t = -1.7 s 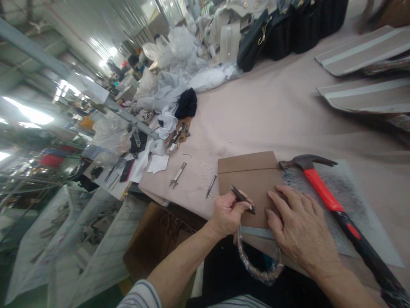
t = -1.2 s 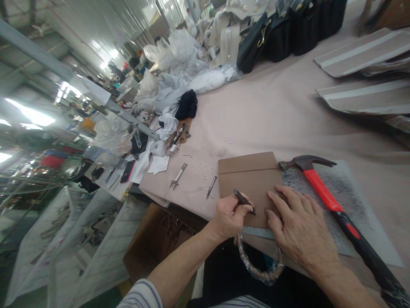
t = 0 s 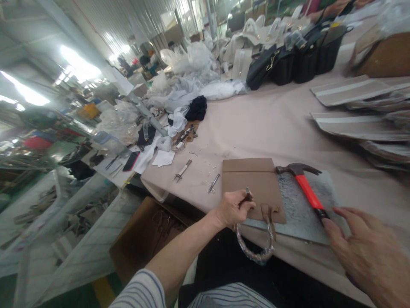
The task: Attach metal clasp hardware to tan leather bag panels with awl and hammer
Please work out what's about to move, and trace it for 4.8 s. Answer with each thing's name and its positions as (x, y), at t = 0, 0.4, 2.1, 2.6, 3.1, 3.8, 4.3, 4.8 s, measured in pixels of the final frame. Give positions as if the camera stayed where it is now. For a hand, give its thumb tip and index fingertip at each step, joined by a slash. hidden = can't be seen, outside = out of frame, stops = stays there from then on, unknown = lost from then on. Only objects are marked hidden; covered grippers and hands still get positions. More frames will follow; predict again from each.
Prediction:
claw hammer with red and black handle: (313, 199) (313, 200) (323, 201) (287, 189) stops
flat dark metal slot punch: (247, 198) (248, 201) (250, 198) (248, 193) (209, 169) (207, 174) (205, 178) (205, 178)
thin metal awl punch: (213, 183) (213, 183) (213, 183) (213, 183) (213, 183) (214, 177) (241, 194) (243, 196)
left hand: (254, 203)/(253, 201) (255, 206)/(253, 205) (255, 206)/(253, 205) (256, 199)/(253, 201) (212, 174)/(211, 176) (214, 179)/(213, 181) (246, 193)/(245, 195) (246, 193)/(246, 196)
right hand: (330, 217)/(327, 210) (323, 216)/(331, 228) (321, 209)/(334, 232) (272, 198)/(287, 202) stops

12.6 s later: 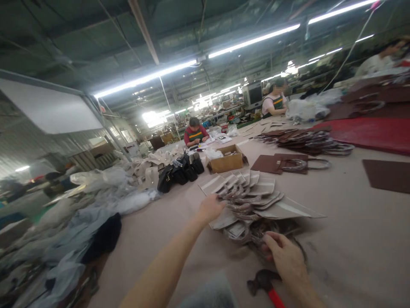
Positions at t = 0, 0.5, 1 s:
left hand: (224, 203)/(220, 198) (246, 194)/(233, 187) (240, 200)/(236, 192)
right hand: (265, 234)/(264, 235) (252, 223)/(251, 214) (245, 238)/(240, 231)

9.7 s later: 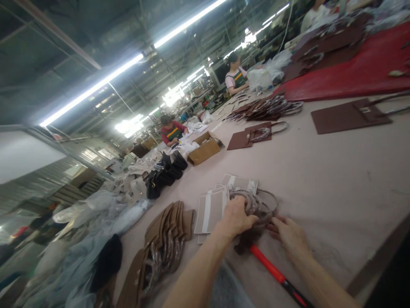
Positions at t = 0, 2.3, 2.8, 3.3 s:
stack of tan bag panels with handles: (229, 205) (224, 206) (220, 198) (216, 191)
left hand: (255, 219)/(247, 206) (253, 227)/(246, 215) (221, 265)/(216, 249) (195, 270)/(188, 257)

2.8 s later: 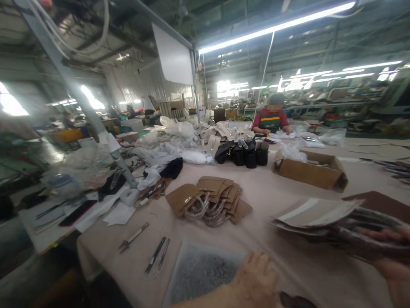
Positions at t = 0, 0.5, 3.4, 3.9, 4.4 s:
stack of tan bag panels with handles: (208, 200) (208, 200) (202, 197) stops
stack of tan bag panels with handles: (298, 239) (288, 223) hidden hidden (253, 207)
left hand: (280, 304)/(277, 282) (235, 259)/(231, 241) (193, 223)/(195, 212) (193, 217)/(197, 209) (192, 215)/(194, 207)

